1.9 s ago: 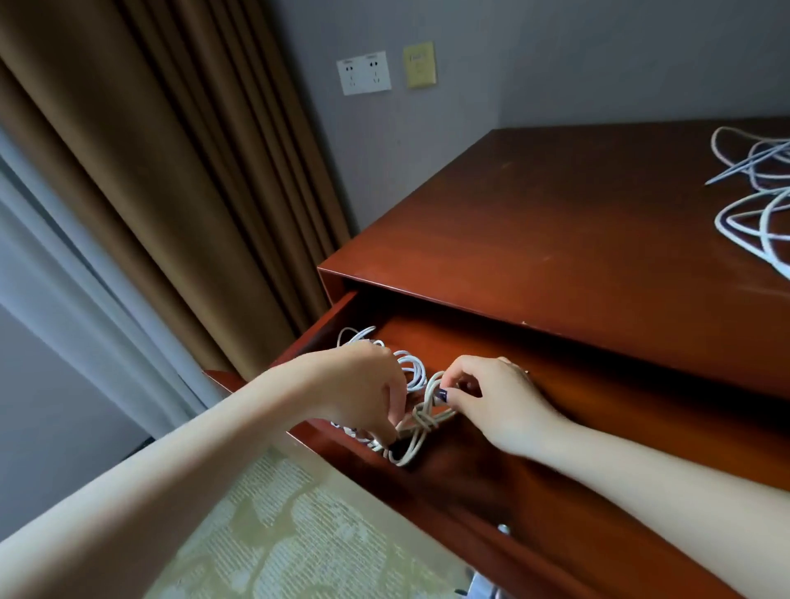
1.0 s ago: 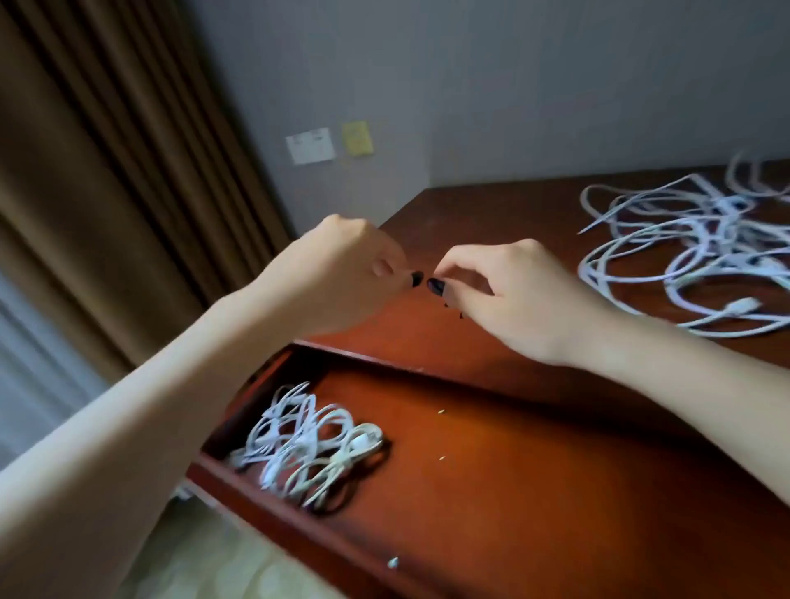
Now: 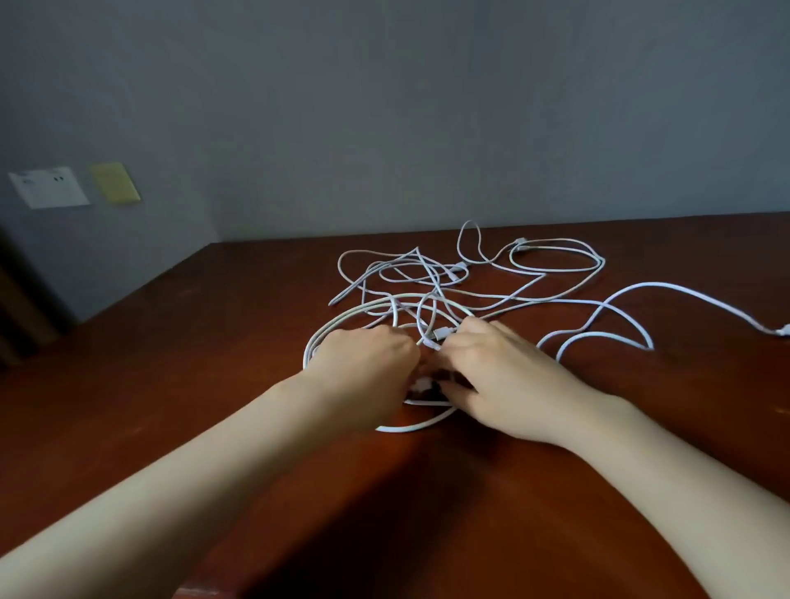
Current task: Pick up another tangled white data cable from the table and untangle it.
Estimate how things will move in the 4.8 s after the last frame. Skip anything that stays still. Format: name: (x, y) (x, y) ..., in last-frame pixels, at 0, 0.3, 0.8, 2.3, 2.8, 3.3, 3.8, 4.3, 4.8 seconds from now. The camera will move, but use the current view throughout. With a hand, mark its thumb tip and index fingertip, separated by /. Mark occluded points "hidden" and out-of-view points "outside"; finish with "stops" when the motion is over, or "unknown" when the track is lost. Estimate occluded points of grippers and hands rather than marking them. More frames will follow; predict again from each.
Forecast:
thick white USB cable: (401, 346) (408, 329) (378, 254) (438, 264) (498, 213) (452, 274) (435, 245) (338, 236) (329, 208)
thin tangled white data cable: (580, 324) (580, 324) (580, 324) (580, 324) (582, 402) (516, 445) stops
left hand: (407, 365)/(409, 363) (367, 294)/(387, 276) (291, 116)/(297, 93) (285, 145)/(310, 135) (318, 96)/(339, 71) (355, 326)/(359, 284) (419, 357)/(363, 226) (315, 234)/(307, 261) (280, 177)/(300, 189)
right hand: (432, 374)/(409, 367) (432, 321)/(422, 277) (337, 253)/(325, 243) (372, 251)/(402, 219) (479, 340)/(489, 355) (494, 200)/(488, 219) outside unknown

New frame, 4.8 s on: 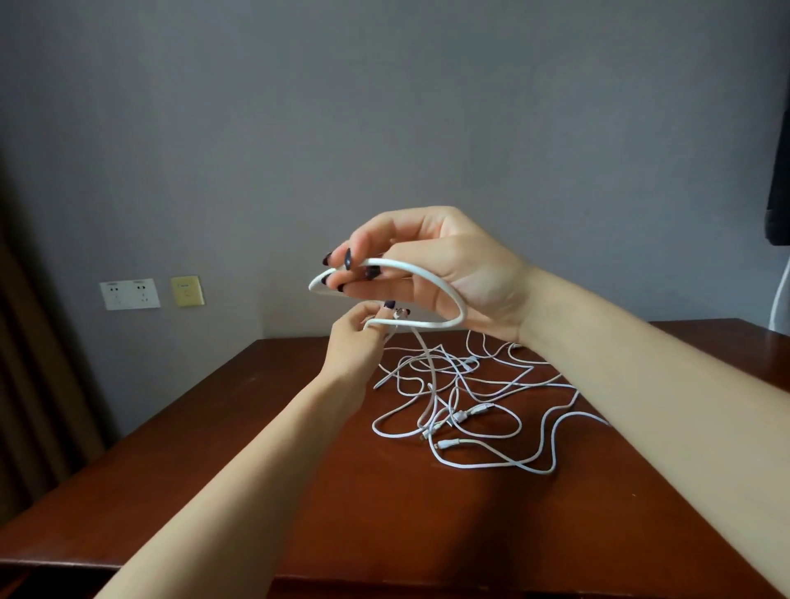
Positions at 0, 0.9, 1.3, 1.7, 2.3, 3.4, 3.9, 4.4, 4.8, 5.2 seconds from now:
thick white USB cable: (413, 324) (274, 304) (347, 336) (416, 354) (461, 351) (453, 329) (451, 349) (450, 366) (479, 405) (485, 422)
thin tangled white data cable: (531, 438) (531, 438) (531, 438) (531, 438) (531, 438) (531, 438) (508, 386) (513, 370) (512, 357) (512, 357)
left hand: (386, 307)/(400, 314) (292, 311)/(287, 301) (340, 354)/(350, 340) (412, 365)/(434, 353) (477, 343)/(480, 344) (456, 306)/(472, 315) unknown
right hand: (371, 268)/(354, 267) (390, 379)/(384, 388) (441, 283)/(431, 277) (491, 292)/(475, 280) (468, 330)/(452, 329) (481, 384)/(475, 363) (459, 433)/(440, 410) (521, 346)/(511, 351) (478, 356)/(474, 368) (483, 386)/(464, 387)

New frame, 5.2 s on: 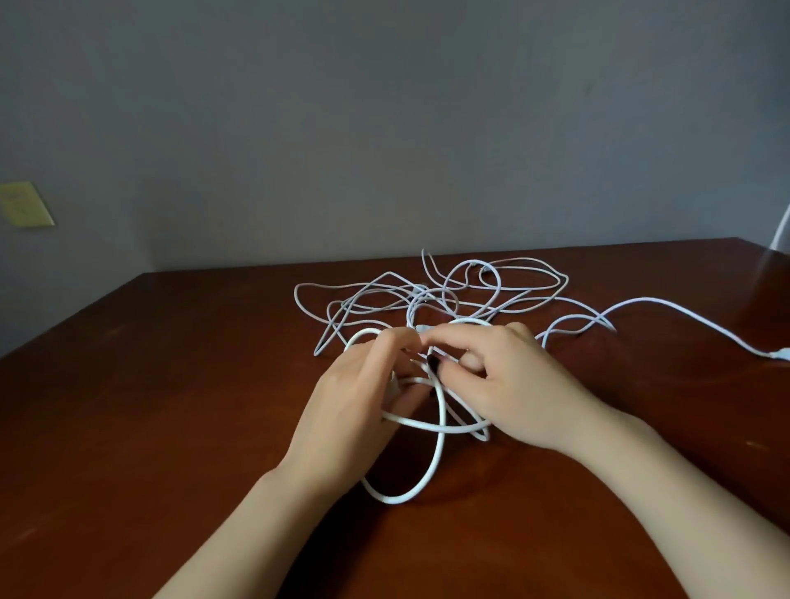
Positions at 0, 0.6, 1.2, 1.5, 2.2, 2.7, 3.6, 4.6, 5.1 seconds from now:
thick white USB cable: (434, 414) (421, 419) (434, 418) (430, 409) (432, 427) (458, 404) (451, 410) (394, 457) (400, 454)
left hand: (428, 386)/(427, 345) (425, 399)/(402, 335) (371, 406)/(401, 324) (342, 382)/(383, 330) (319, 364)/(340, 333) (393, 388)/(398, 356) (384, 372)/(403, 380) (352, 324)/(396, 321) (360, 321)/(378, 342)
right hand: (433, 353)/(403, 355) (423, 380)/(406, 384) (452, 348)/(436, 355) (459, 343)/(464, 373) (430, 384)/(433, 396) (459, 337)/(464, 340) (512, 268)/(501, 284) (434, 324)/(419, 313) (450, 325)/(436, 332)

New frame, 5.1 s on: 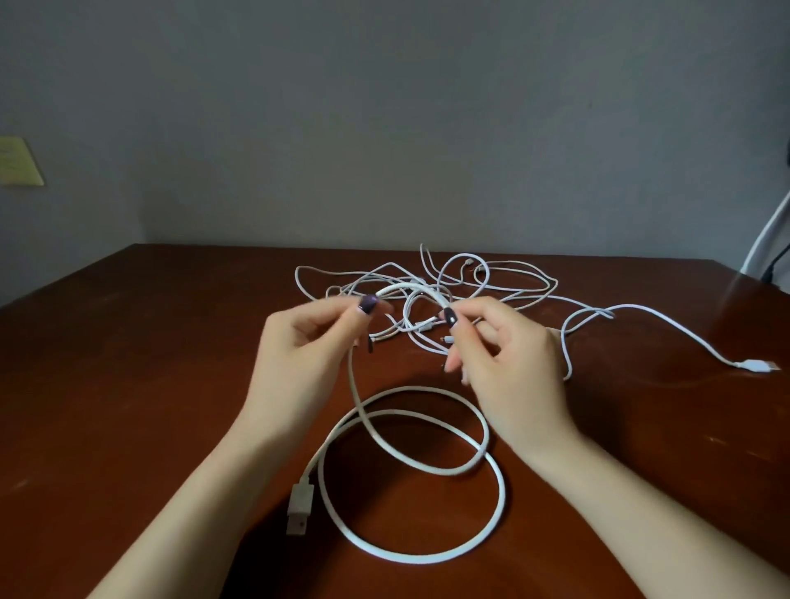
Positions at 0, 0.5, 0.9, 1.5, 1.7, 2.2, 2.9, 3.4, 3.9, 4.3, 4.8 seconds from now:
thick white USB cable: (401, 426) (396, 422) (387, 400) (406, 401) (411, 399) (421, 390) (402, 395) (403, 400) (355, 426) (352, 403) (354, 374)
left hand: (375, 298)/(388, 321) (388, 315)/(409, 344) (349, 280)/(377, 299) (342, 305)/(381, 297) (346, 317)/(372, 261) (391, 331)/(434, 310) (389, 314)/(423, 290) (416, 325)/(442, 353) (287, 268)/(344, 298) (247, 263)/(334, 295) unknown
right hand: (456, 311)/(441, 317) (418, 343)/(414, 343) (406, 350)/(405, 285) (417, 340)/(411, 267) (439, 321)/(436, 272) (441, 314)/(440, 298) (413, 330)/(406, 326) (420, 322)/(419, 324) (334, 448)/(348, 341) (365, 419)/(321, 396) (380, 384)/(342, 363)

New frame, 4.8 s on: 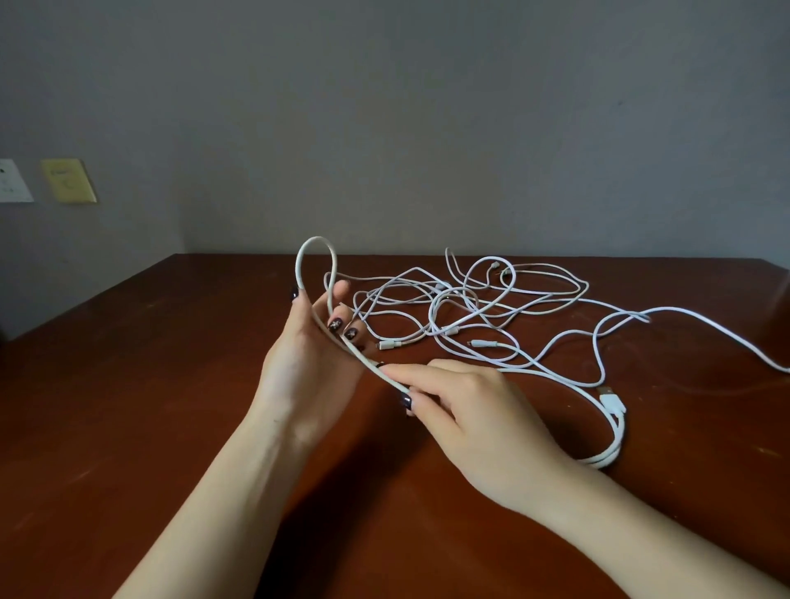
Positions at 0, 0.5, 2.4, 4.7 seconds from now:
thick white USB cable: (383, 377) (360, 400) (424, 335) (439, 346)
right hand: (408, 387)/(371, 367) (408, 424)/(388, 425) (479, 314)/(473, 321) (490, 301)/(479, 306)

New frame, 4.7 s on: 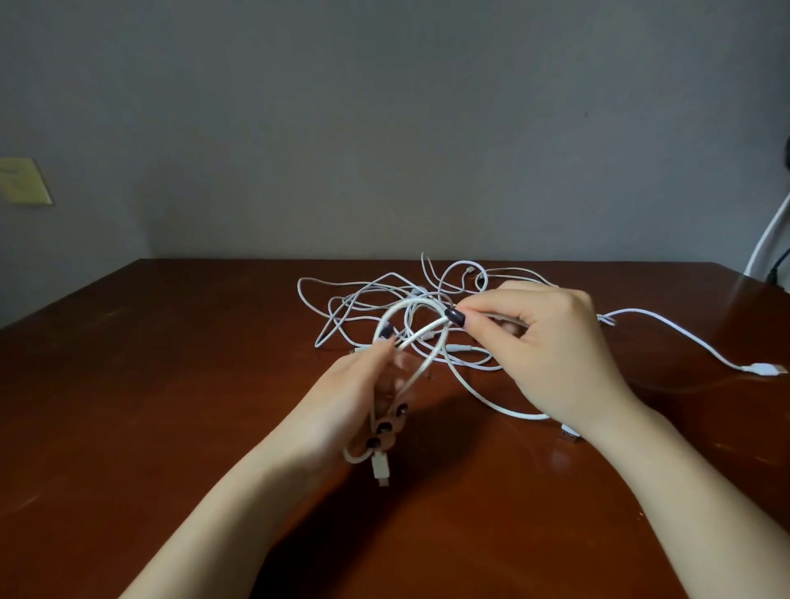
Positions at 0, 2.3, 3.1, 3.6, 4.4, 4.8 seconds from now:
thick white USB cable: (413, 352) (360, 419) (372, 398) (319, 374) (388, 389) (398, 362)
left hand: (381, 340)/(396, 385) (240, 305)/(313, 346) (339, 314)/(375, 316) (201, 315)/(230, 291) (356, 318)/(396, 338) (446, 361)/(436, 381)
right hand: (463, 307)/(452, 312) (339, 417)/(373, 436) (368, 403)/(381, 433) (379, 381)/(393, 399) (407, 365)/(427, 365) (428, 331)/(441, 340)

